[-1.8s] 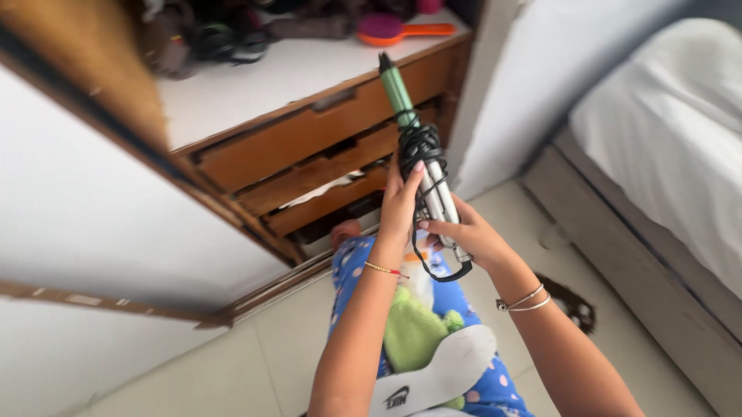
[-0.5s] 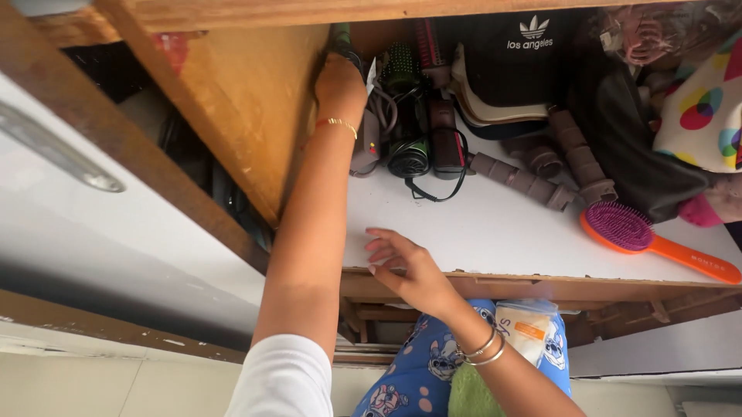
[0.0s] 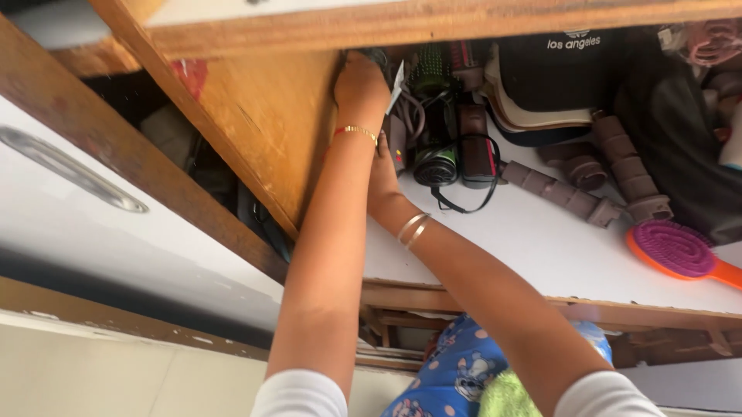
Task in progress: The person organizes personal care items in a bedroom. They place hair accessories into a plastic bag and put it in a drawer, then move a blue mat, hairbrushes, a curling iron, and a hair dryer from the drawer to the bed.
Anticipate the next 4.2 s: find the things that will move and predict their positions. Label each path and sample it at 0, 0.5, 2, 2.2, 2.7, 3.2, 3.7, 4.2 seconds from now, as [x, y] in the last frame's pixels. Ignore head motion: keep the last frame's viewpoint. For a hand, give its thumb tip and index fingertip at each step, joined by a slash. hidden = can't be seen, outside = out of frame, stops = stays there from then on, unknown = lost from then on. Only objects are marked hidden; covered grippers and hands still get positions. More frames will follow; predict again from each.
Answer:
green and silver curling iron with wrapped cord: [371, 67] [358, 76] [380, 100] [380, 95] [372, 123] stops
mauve hair styler with cord and white tag: [398, 130] [404, 127] [431, 130] [430, 128] [414, 119] [415, 134] [412, 135] [421, 124]
green and black hair dryer brush: [434, 122] [434, 122] [434, 122] [434, 122] [434, 122] [464, 115] [477, 113] [519, 113]
left hand: [366, 81]/[355, 66] [355, 97]/[345, 82] [378, 111]/[371, 109] [381, 108]/[370, 99] [410, 176]/[402, 135] [439, 189]/[437, 141] [425, 175]/[413, 138] [437, 176]/[438, 137]
right hand: [347, 162]/[342, 135] [367, 140]/[372, 127] [407, 157]/[406, 153] [406, 161]/[404, 148] [419, 145]/[409, 136] [445, 177]/[491, 136] [481, 130]/[482, 132] [552, 132]/[534, 141]

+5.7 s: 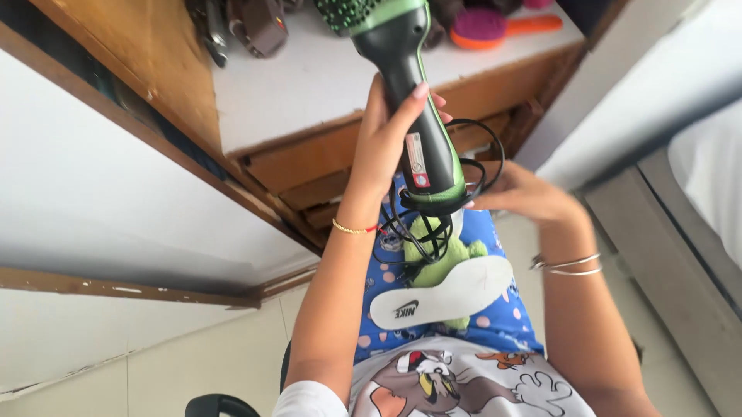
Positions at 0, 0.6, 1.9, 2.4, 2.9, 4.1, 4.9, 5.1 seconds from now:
green and black hair dryer brush: [406, 87] [451, 206] [401, 249] [530, 247] [591, 290] [697, 351] [598, 277] [568, 253]
left hand: [426, 90]/[419, 77] [457, 187]/[481, 195] [410, 238]/[417, 225] [573, 259]/[571, 218] [623, 284]/[607, 259] [730, 369]/[721, 361] [633, 279]/[614, 266] [609, 256]/[592, 246]
right hand: [461, 210]/[442, 183] [511, 257]/[563, 196] [585, 310]/[591, 292] [618, 343]/[616, 326] outside outside [704, 396]/[691, 397] outside

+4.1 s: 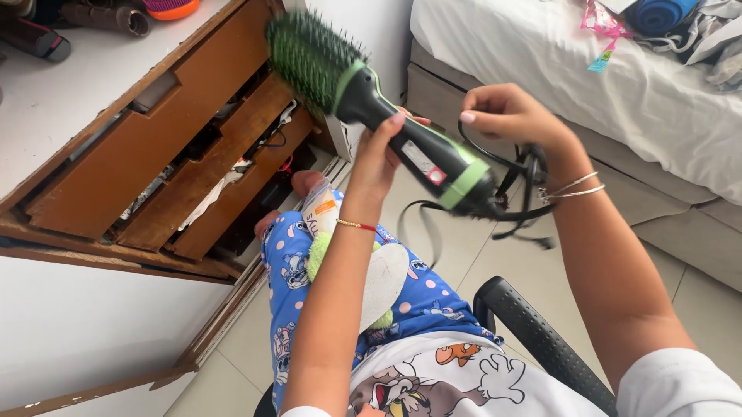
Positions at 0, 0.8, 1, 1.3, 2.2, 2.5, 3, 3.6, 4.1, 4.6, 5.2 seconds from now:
green and black hair dryer brush: [380, 116] [322, 114] [280, 106] [282, 110] [429, 130] [379, 107] [331, 88] [374, 98] [438, 131] [402, 101] [422, 118]
left hand: [403, 115]/[409, 117] [341, 102]/[335, 104] [308, 93]/[302, 95] [301, 96]/[299, 100] [463, 143]/[458, 136] [406, 107]/[407, 110] [346, 78]/[355, 85] [377, 90]/[387, 101] [457, 137]/[454, 140] [414, 98]/[413, 82] [433, 102]/[423, 93]
right hand: [464, 116]/[476, 128] [514, 177]/[511, 184] [519, 215]/[529, 200] [504, 204]/[503, 192] [456, 144]/[451, 134] [495, 167]/[484, 179] [538, 212]/[534, 222] [455, 167]/[431, 135] [479, 116]/[478, 92] [496, 128]/[475, 117] [469, 139]/[466, 139]

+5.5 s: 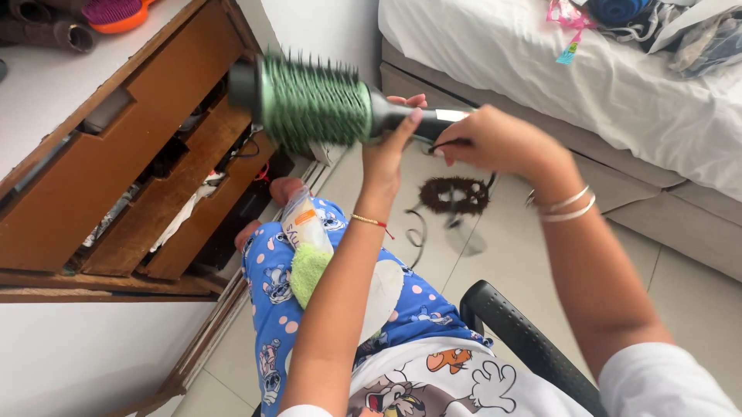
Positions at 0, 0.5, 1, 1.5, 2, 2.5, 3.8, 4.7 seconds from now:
green and black hair dryer brush: [388, 116] [381, 130] [370, 129] [401, 146] [438, 137] [464, 153] [415, 206] [367, 202]
left hand: [420, 114]/[404, 103] [381, 114]/[394, 119] [382, 116]/[391, 122] [398, 132]/[407, 129] [444, 201]/[419, 137] [432, 192]/[439, 162] [366, 237]/[398, 193] [336, 248]/[348, 200]
right hand: [442, 157]/[439, 158] [500, 115]/[500, 126] [459, 128]/[456, 122] [421, 161]/[417, 141] [505, 102]/[463, 107] [511, 75]/[474, 90] [530, 46]/[525, 60] [449, 176]/[445, 181]

